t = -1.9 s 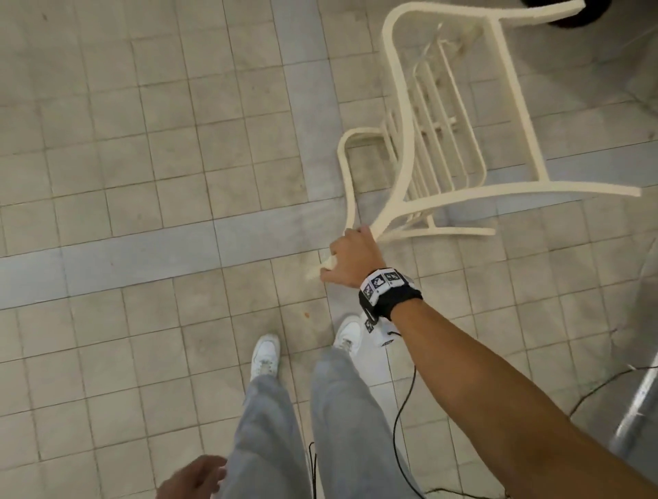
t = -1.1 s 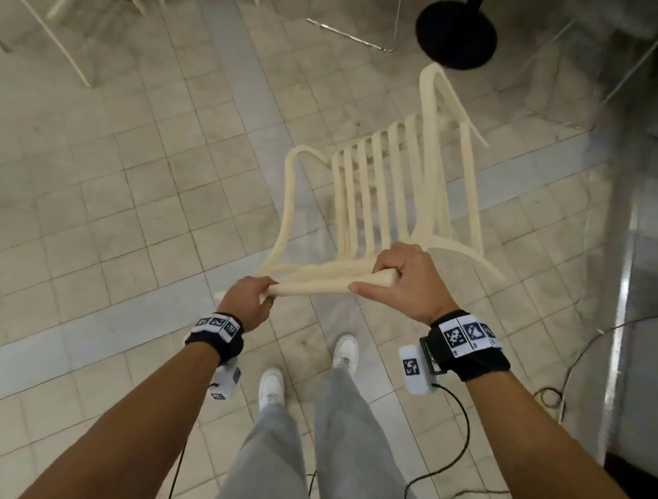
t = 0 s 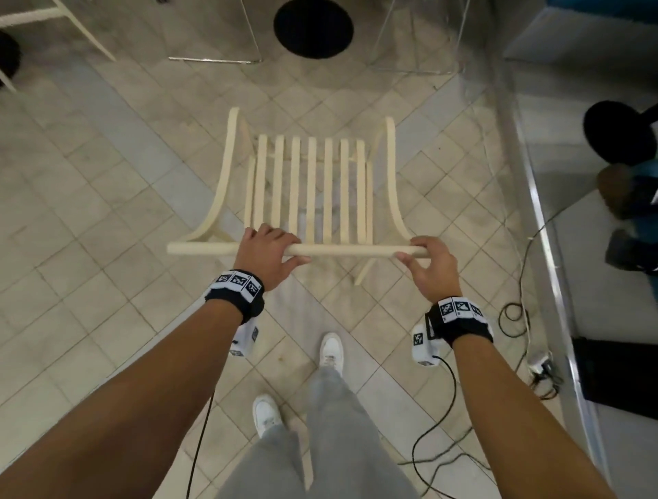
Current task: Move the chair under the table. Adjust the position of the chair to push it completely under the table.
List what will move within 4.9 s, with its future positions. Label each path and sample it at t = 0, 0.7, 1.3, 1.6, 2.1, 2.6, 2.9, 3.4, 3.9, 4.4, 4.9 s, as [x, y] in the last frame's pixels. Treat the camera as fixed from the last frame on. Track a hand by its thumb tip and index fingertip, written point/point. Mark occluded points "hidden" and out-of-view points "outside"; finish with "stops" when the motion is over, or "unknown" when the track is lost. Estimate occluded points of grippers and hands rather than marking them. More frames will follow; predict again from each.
cream slatted armchair: [306, 201] [315, 160] [309, 92] [317, 49] outside outside outside outside outside outside outside
left hand: [310, 258]/[294, 249] [343, 229]/[306, 234] [332, 151]/[295, 162] [339, 103]/[303, 115] [348, 33]/[317, 50] outside/[314, 4] outside outside outside outside outside

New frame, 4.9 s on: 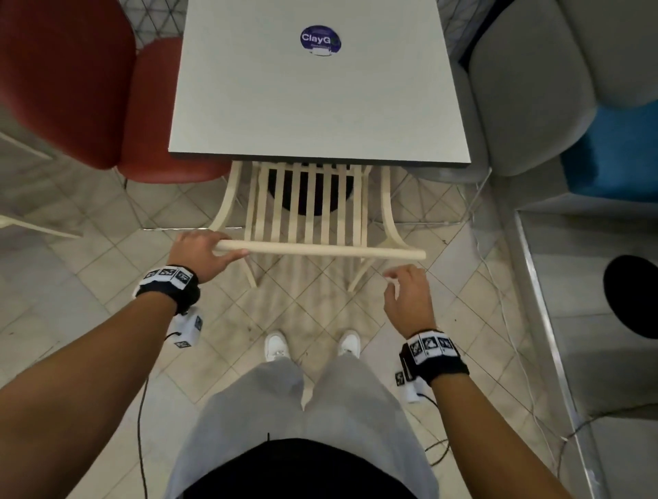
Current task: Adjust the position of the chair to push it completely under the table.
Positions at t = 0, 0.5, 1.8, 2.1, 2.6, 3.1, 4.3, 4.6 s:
cream slatted armchair: [306, 206] [315, 204] [336, 214] [323, 215] [322, 221] [329, 220] stops
left hand: [252, 248]/[234, 245] [259, 250]/[237, 247] [306, 271]/[278, 274] [295, 277]/[284, 271] [278, 280]/[265, 269] [293, 282]/[279, 274] [301, 268]/[291, 260] [298, 272]/[287, 264]
right hand: [394, 285]/[388, 278] [373, 249]/[383, 249] [400, 263]/[410, 255] [395, 262]/[408, 256] [382, 275]/[391, 270] [395, 273]/[399, 264] [381, 265]/[385, 257] [378, 271]/[381, 261]

